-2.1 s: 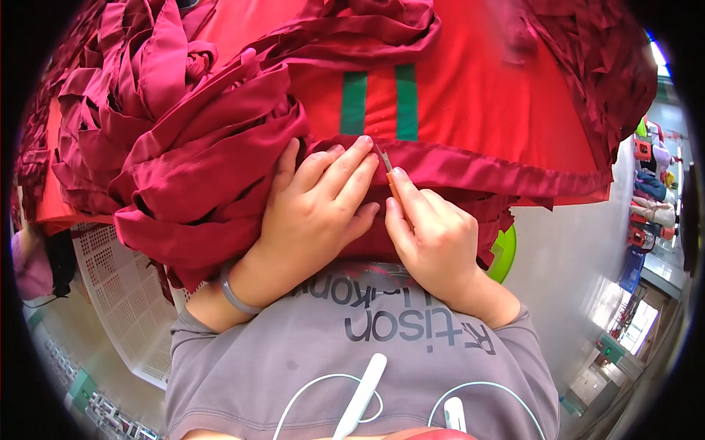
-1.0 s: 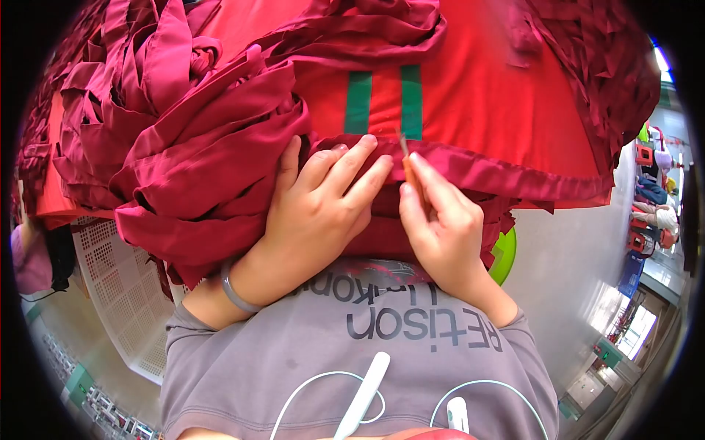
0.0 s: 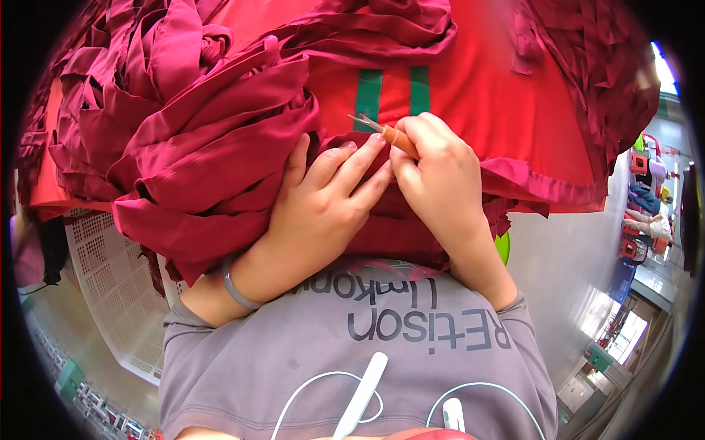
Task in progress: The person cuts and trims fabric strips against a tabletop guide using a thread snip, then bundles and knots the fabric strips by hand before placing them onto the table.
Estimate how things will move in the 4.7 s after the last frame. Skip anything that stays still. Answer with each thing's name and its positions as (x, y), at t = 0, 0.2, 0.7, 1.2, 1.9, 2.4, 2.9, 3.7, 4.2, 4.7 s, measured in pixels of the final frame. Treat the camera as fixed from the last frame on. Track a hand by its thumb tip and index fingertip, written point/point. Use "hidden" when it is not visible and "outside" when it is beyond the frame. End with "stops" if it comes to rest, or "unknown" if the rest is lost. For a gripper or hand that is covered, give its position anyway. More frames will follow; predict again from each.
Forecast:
orange-handled seam ripper: (392, 135) (461, 103) (538, 181) hidden hidden hidden hidden (426, 164) (432, 144) (409, 153)
maroon fabric strip: (386, 156) (409, 159) (336, 213) hidden hidden hidden hidden hidden hidden hidden
maroon fabric strip: (372, 52) (372, 52) (372, 52) (361, 39) (458, 127) (389, 141) (434, 131) (427, 143) (409, 146) (391, 142)
left hand: (362, 192)/(382, 167) (360, 192)/(385, 167) (54, 158)/(37, 172) (390, 62)/(373, 58) (368, 140)/(326, 144) (261, 123)/(245, 133) (411, 226)/(443, 183) (373, 197)/(391, 150) (374, 200)/(391, 152) (378, 201)/(400, 152)
right hand: (394, 147)/(406, 141) (448, 116)/(460, 114) (516, 161)/(530, 193) (486, 186)/(500, 218) (614, 122)/(609, 103) (606, 193)/(603, 190) (612, 187)/(608, 188) (420, 197)/(431, 153) (423, 175)/(434, 139) (409, 186)/(414, 150)

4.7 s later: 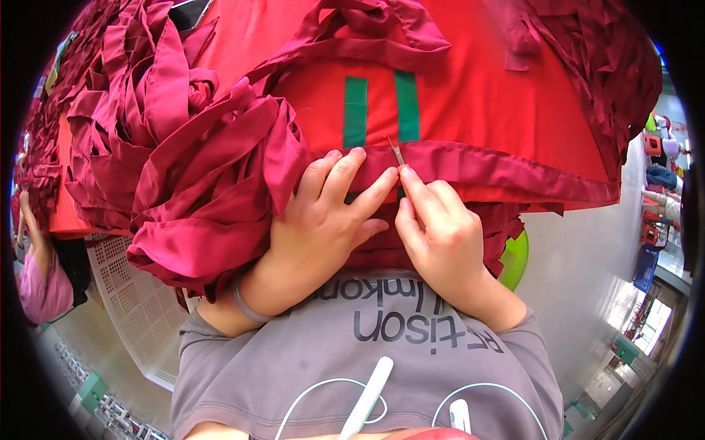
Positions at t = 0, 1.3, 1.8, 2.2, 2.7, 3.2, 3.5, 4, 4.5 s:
orange-handled seam ripper: (403, 173) (405, 178) (404, 180) (403, 180) (441, 167) (392, 148) (432, 222) (544, 205) hidden
maroon fabric strip: (386, 163) (407, 162) (409, 162) (408, 162) (408, 164) (384, 173) (395, 191) (333, 240) hidden
maroon fabric strip: (363, 49) (363, 49) (363, 49) (363, 49) (363, 49) (363, 49) (363, 49) (363, 49) (385, 43)
left hand: (378, 221)/(394, 172) (363, 208)/(385, 167) (359, 207)/(385, 167) (355, 207)/(386, 167) (354, 206)/(387, 168) (362, 203)/(376, 165) (379, 201)/(377, 188) (85, 211)/(62, 203) (415, 85)/(408, 63)
right hand: (406, 205)/(407, 169) (412, 208)/(407, 176) (410, 214)/(405, 182) (407, 212)/(405, 181) (439, 189)/(447, 154) (399, 158)/(405, 153) (401, 230)/(405, 228) (513, 196)/(526, 219) (514, 218)/(509, 248)

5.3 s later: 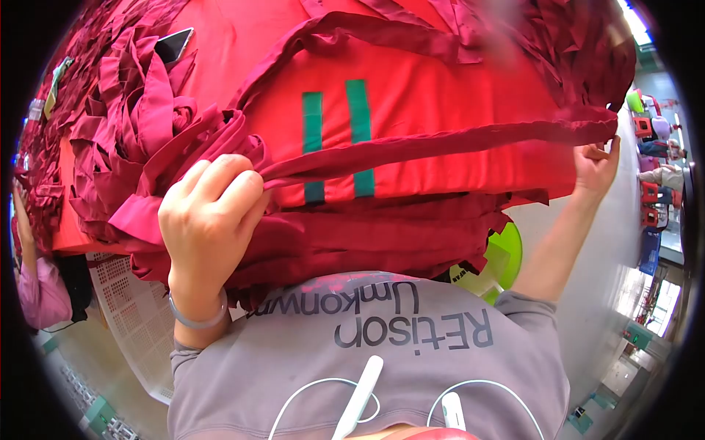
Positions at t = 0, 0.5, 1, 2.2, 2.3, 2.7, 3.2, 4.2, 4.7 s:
orange-handled seam ripper: hidden hidden hidden (367, 177) (361, 184) (368, 191) (390, 157) (361, 193) (368, 184)
maroon fabric strip: (358, 156) (371, 160) (378, 158) (350, 174) (369, 171) (373, 173) (368, 173) (368, 172) (357, 174)
left hand: (259, 191)/(250, 188) (305, 189)/(282, 188) (286, 181)/(286, 175) (331, 198)/(325, 173) (334, 199)/(332, 171) (341, 212)/(344, 173) (340, 212)/(344, 172) (333, 209)/(336, 176) (331, 209)/(338, 174)
right hand: (614, 136)/(609, 133) (592, 135)/(578, 150) (609, 155)/(608, 162) (374, 201)/(371, 156) (373, 210)/(360, 179) (374, 222)/(370, 187) (380, 180)/(383, 149) (366, 216)/(361, 187) (372, 205)/(371, 171)

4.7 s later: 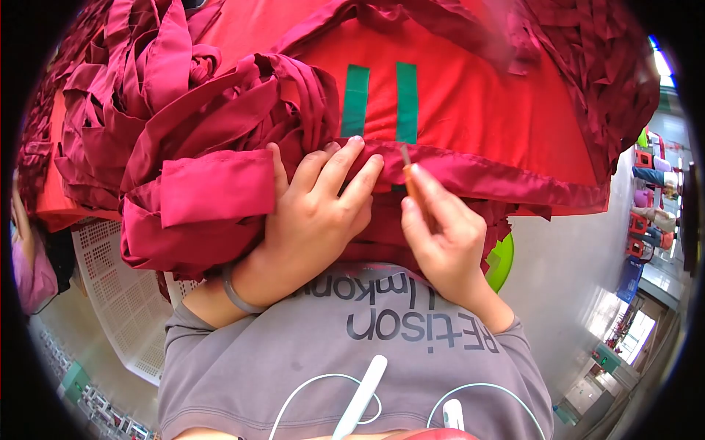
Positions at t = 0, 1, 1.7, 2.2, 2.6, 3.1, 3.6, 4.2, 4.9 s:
orange-handled seam ripper: (410, 178) (386, 131) (386, 147) (569, 216) (624, 360) (620, 372) (582, 172) hidden hidden
maroon fabric strip: (394, 164) (380, 159) (374, 165) (410, 221) (412, 241) hidden hidden hidden hidden
maroon fabric strip: outside outside outside outside outside outside (473, 177) (379, 159) (390, 170)
left hand: (359, 197)/(375, 161) (354, 195)/(367, 162) (363, 186)/(358, 157) (366, 214)/(368, 200) (57, 163)/(36, 156) (424, 12)/outside (483, 214)/(480, 206) (331, 157)/(317, 153) (360, 189)/(372, 159)
right hand: (410, 200)/(417, 165) (390, 143)/(390, 132) (390, 150)/(392, 147) (521, 211)/(499, 247) (619, 392)/(586, 435) (601, 397)/(570, 423) (587, 170)/(588, 161) (618, 188)/(618, 184) (595, 181)/(593, 179)

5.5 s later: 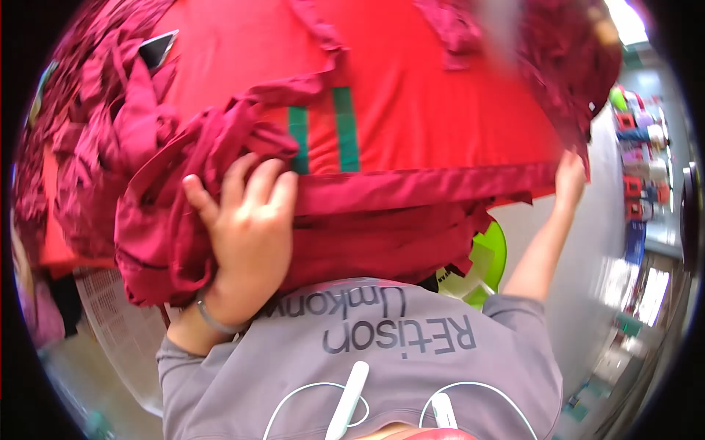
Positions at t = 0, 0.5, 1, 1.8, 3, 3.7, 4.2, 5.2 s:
orange-handled seam ripper: hidden (353, 201) (356, 191) (339, 194) (368, 177) (338, 165) (355, 182) (492, 199)
maroon fabric strip: (342, 191) (367, 187) (356, 189) (365, 184) (359, 183) (347, 182) (350, 185) hidden
maroon fabric strip: (308, 86) (308, 86) (308, 86) (308, 86) (308, 86) (308, 86) (308, 86) (346, 92)
left hand: (279, 194)/(283, 184) (319, 218)/(324, 191) (317, 218)/(328, 189) (317, 214)/(317, 191) (316, 217)/(325, 193) (317, 217)/(326, 195) (329, 202)/(318, 176) (357, 100)/(341, 88)
right hand: (566, 148)/(569, 153) (366, 231)/(354, 197) (361, 209)/(364, 184) (344, 213)/(344, 187) (365, 200)/(370, 173) (342, 178)/(344, 173) (350, 193)/(350, 185) (458, 182)/(440, 198)

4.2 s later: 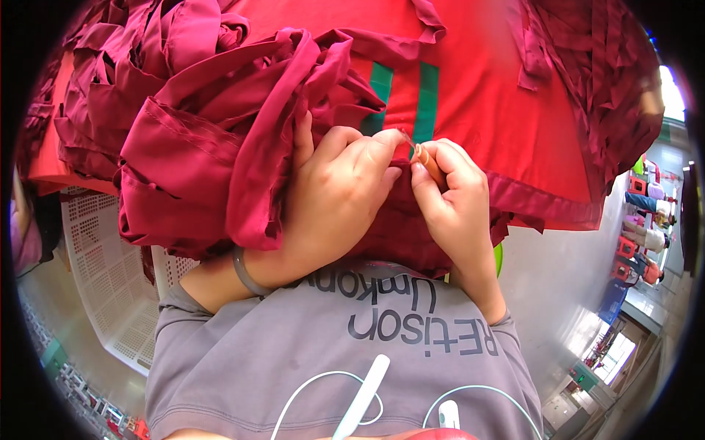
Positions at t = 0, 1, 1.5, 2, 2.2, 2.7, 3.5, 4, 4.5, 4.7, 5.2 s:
orange-handled seam ripper: (426, 161) (541, 217) hidden hidden hidden hidden (594, 178) (420, 175) (452, 152) (412, 183) (406, 169)
maroon fabric strip: (397, 48) (440, 73) (445, 142) (403, 136) (383, 146) (396, 153) (424, 158) (421, 157) (414, 155) stops
left hand: (393, 173)/(395, 142) (454, 83)/(438, 65) (313, 121)/(316, 67) (351, 103)/(332, 98) (344, 109)/(335, 102) (333, 116)/(333, 107) (378, 186)/(405, 151) (381, 183)/(391, 145) (377, 186)/(391, 149) stops
right hand: (417, 171)/(420, 163) (518, 192)/(498, 202) (604, 151)/(603, 131) (626, 212)/(620, 201) (605, 209)/(604, 223) (596, 193)/(592, 197) (587, 175)/(584, 170) (419, 198)/(426, 164) (442, 166)/(455, 147) (411, 201)/(417, 173) (401, 185)/(412, 158)

